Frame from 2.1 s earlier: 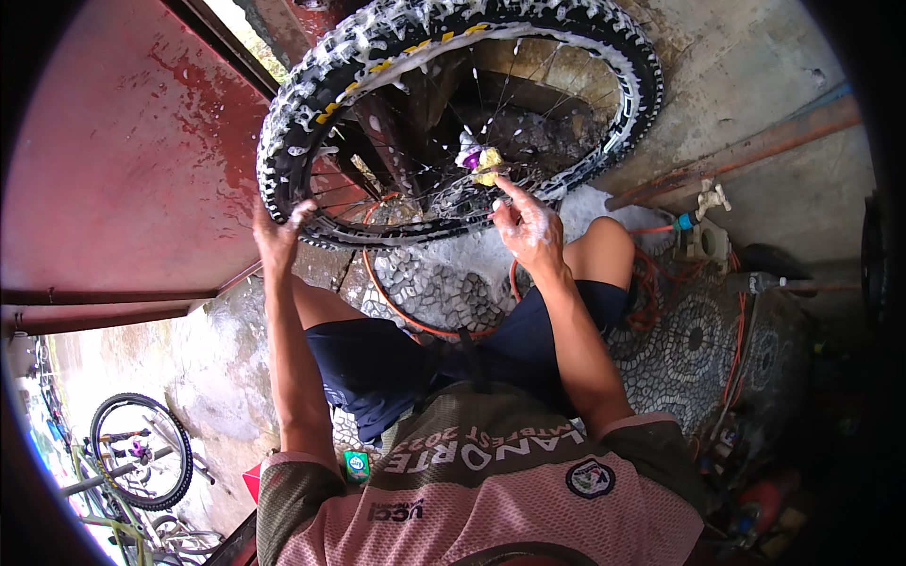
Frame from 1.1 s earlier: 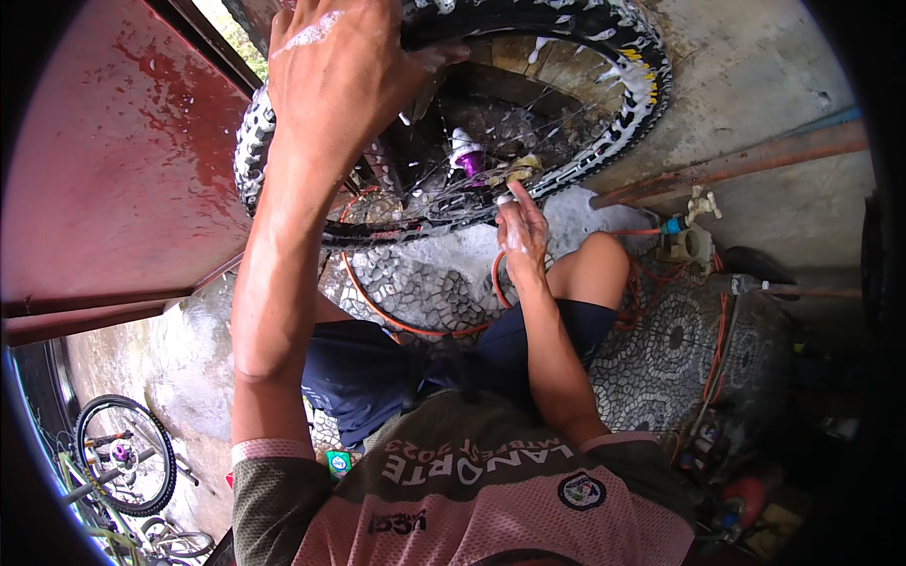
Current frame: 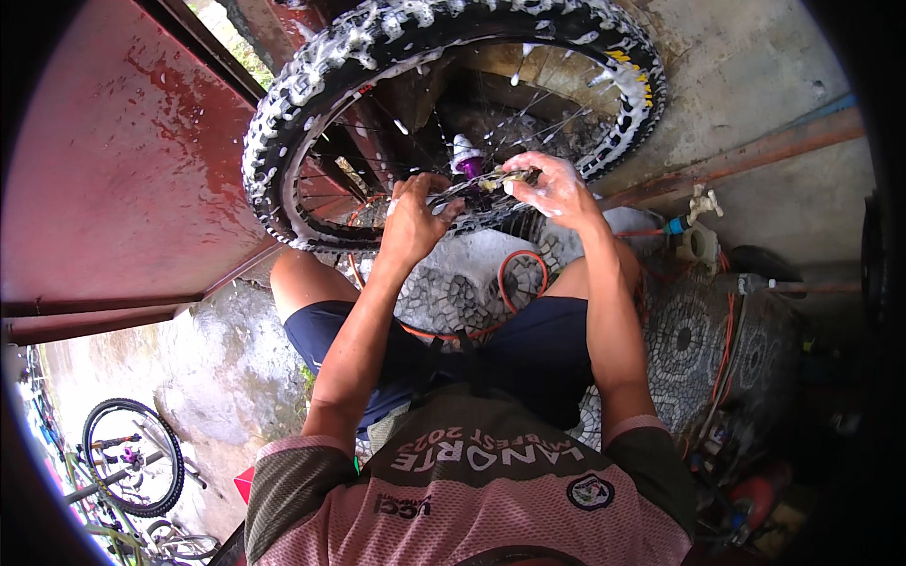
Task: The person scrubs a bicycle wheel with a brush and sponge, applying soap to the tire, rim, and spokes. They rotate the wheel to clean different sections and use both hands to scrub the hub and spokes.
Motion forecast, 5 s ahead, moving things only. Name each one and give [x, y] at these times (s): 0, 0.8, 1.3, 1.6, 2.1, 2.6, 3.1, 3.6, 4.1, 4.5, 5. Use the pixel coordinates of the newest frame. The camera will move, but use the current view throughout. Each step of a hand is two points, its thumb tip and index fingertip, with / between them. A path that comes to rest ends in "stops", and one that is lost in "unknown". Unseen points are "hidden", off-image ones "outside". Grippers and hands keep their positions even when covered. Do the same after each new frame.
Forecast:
yellow soapy sponge: [507, 178] [419, 174] [413, 159] [430, 169] [436, 176] [428, 187] [449, 177] [461, 174] [463, 175] [470, 176] [481, 173]
left hand: [461, 206]/[444, 183] [450, 196]/[438, 175] [464, 185]/[443, 169] [458, 185]/[434, 164] [453, 183]/[443, 170] [461, 196]/[449, 169] [467, 198]/[461, 172] [468, 204]/[462, 175] [474, 215]/[460, 182] [476, 216]/[449, 183] [472, 215]/[467, 175]
right hand: [509, 189]/[507, 170] [493, 192]/[491, 159] [504, 159]/[492, 141] [512, 162]/[495, 148] [510, 168]/[493, 148] [493, 161]/[488, 150] [505, 217]/[486, 189] [499, 207]/[488, 186] [495, 209]/[494, 187] [498, 215]/[495, 185] [494, 218]/[486, 184]

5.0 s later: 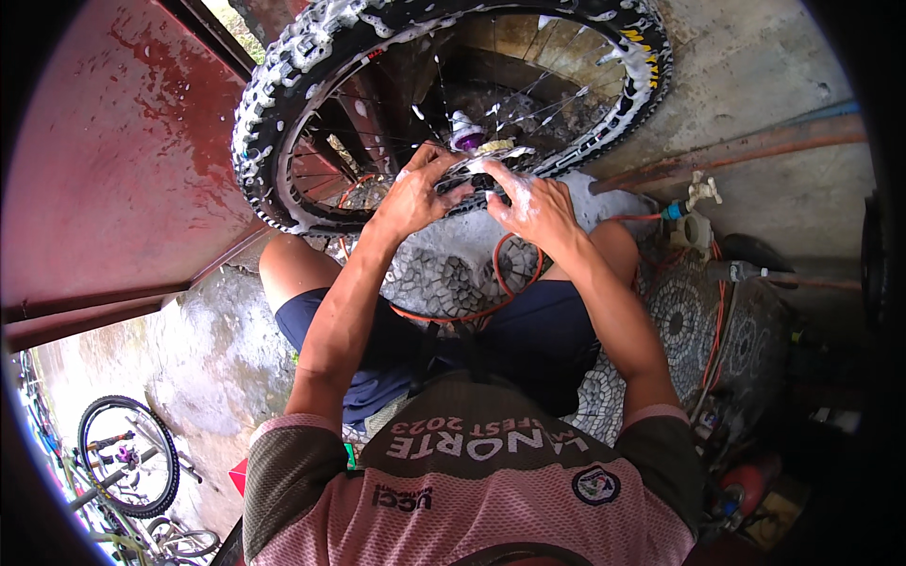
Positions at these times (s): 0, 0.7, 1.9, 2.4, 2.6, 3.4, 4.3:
yellow soapy sponge: [494, 149] [500, 156] [504, 150] [502, 150] [505, 152] [501, 155] [486, 167]
left hand: [472, 194]/[468, 154] [474, 196]/[460, 167] [474, 183]/[471, 157] [478, 185]/[477, 163] [481, 184]/[476, 167] [478, 185]/[465, 161] [273, 185]/[228, 169]
right hand: [494, 198]/[487, 163] [493, 192]/[488, 168] [486, 187]/[490, 166] [503, 195]/[505, 176] [499, 198]/[502, 176] [493, 187]/[493, 165] [525, 168]/[552, 132]

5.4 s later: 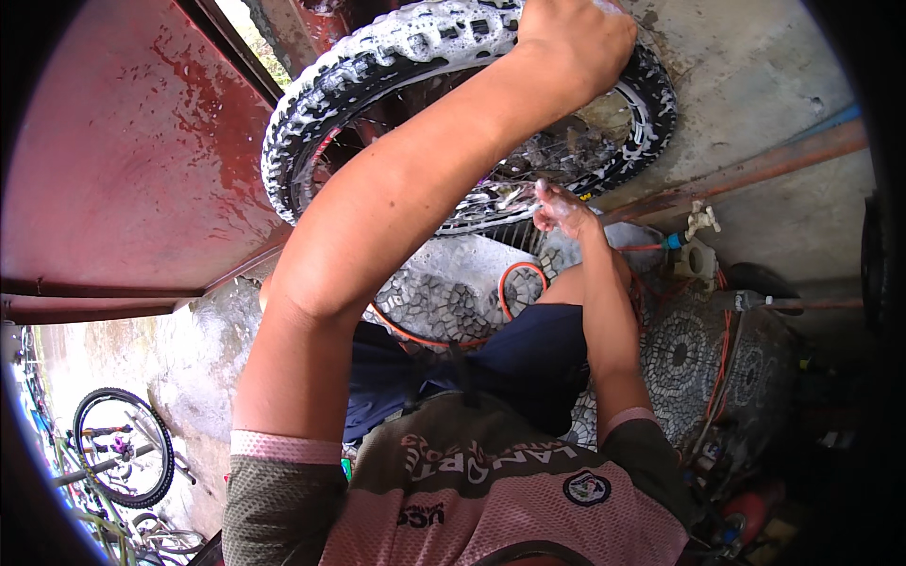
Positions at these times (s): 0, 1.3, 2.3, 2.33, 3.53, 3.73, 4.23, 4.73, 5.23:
soapy bicycle wheel with knobby black tire and purple hub: [470, 119] [466, 124] [461, 137] [461, 137] [447, 152] [449, 144] stops
yellow soapy sponge: [521, 197] [513, 192] [538, 165] [539, 165] [480, 174] [497, 178] [495, 177] [498, 178] [493, 192]
left hand: [597, 31]/[586, 20] [599, 26]/[589, 15] [367, 132]/[276, 72] [343, 149]/[261, 97] [564, 77]/[554, 27] [476, 197]/[478, 172] [484, 221]/[466, 192] [479, 226]/[470, 190] [472, 218]/[466, 196]
right hand: [540, 176]/[528, 197] [526, 172]/[539, 201] [556, 171]/[557, 158] [558, 169]/[562, 158] [504, 174]/[508, 164] [527, 187]/[526, 171] [501, 227]/[497, 194] [507, 226]/[502, 196] [496, 218]/[499, 195]

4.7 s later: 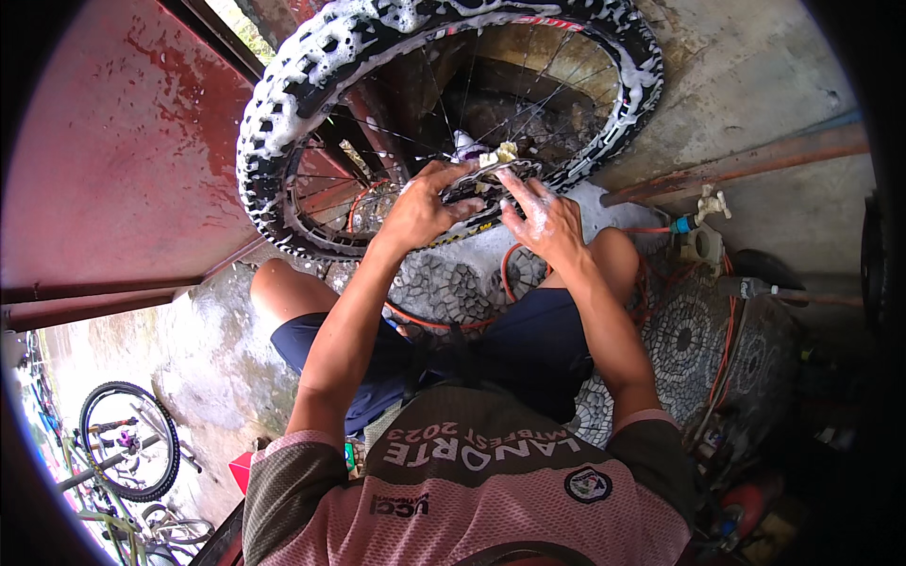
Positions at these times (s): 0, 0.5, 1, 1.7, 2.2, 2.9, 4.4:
yellow soapy sponge: [500, 156] [495, 170] [497, 170] [493, 173] [501, 187] [491, 182] [500, 181]
right hand: [510, 206]/[504, 175] [499, 198]/[501, 173] [502, 196]/[507, 173] [487, 200]/[506, 178] [490, 214]/[497, 188] [502, 198]/[504, 183] [514, 187]/[521, 193]

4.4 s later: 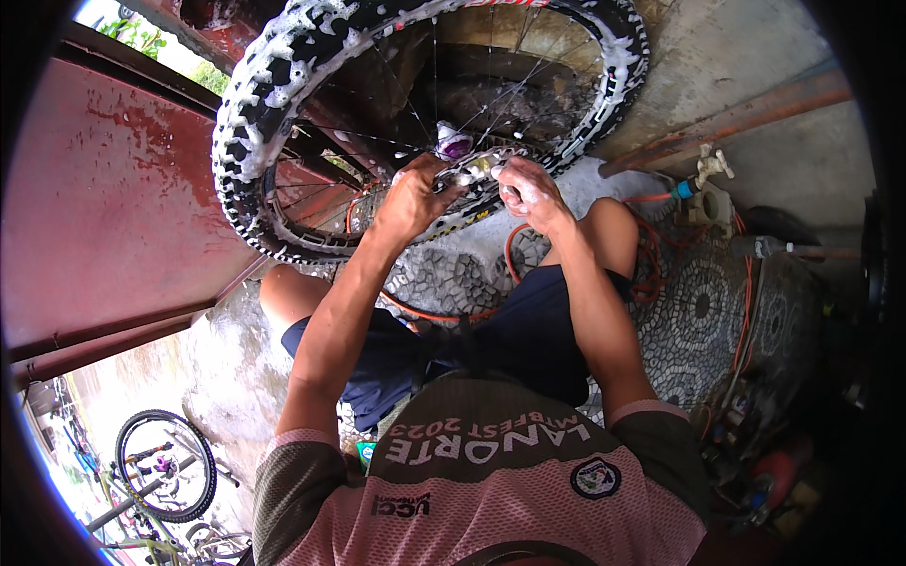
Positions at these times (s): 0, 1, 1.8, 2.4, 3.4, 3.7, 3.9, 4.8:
yellow soapy sponge: [483, 168] [476, 170] [472, 172] [469, 174] [469, 171] [472, 173] [474, 173] [502, 168]
left hand: [465, 190]/[452, 169] [453, 194]/[445, 163] [447, 195]/[441, 166] [443, 198]/[441, 163] [450, 196]/[439, 173] [444, 195]/[430, 154] [443, 206]/[429, 173] [433, 195]/[425, 179]
right hand: [498, 173]/[506, 178] [491, 191]/[492, 164] [491, 190]/[488, 163] [486, 190]/[485, 163] [492, 190]/[493, 158] [501, 189]/[499, 162] [498, 188]/[489, 160] [513, 192]/[512, 172]

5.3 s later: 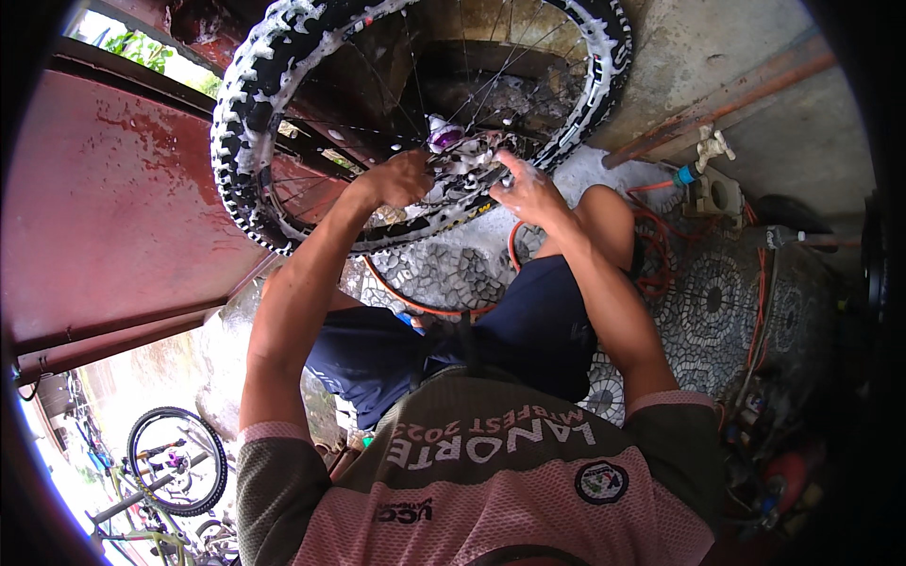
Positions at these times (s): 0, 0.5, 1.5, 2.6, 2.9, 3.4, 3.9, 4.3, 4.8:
soapy bicycle wheel with knobby black tire and purple hub: [422, 110] [421, 108] [319, 123] [417, 110] [424, 112] [437, 112] [427, 107] [417, 103] [408, 113]
yellow soapy sponge: [486, 158] [493, 157] [531, 174] hidden hidden [602, 236] [615, 242] [617, 250] [623, 243]
left hand: [420, 194]/[416, 184] [424, 181]/[423, 168] [255, 39]/[208, 17] [244, 75]/[234, 69] [224, 78]/[214, 77] [241, 76]/[222, 71] [250, 80]/[225, 77] [268, 74]/[231, 66] [269, 71]/[239, 62]
right hand: [492, 190]/[498, 155] [506, 173]/[507, 160] [557, 170]/[563, 159] [623, 258]/[624, 257] [569, 257]/[570, 252] [579, 245]/[583, 235] [579, 252]/[581, 244] [587, 259]/[590, 253] [611, 273]/[615, 265]

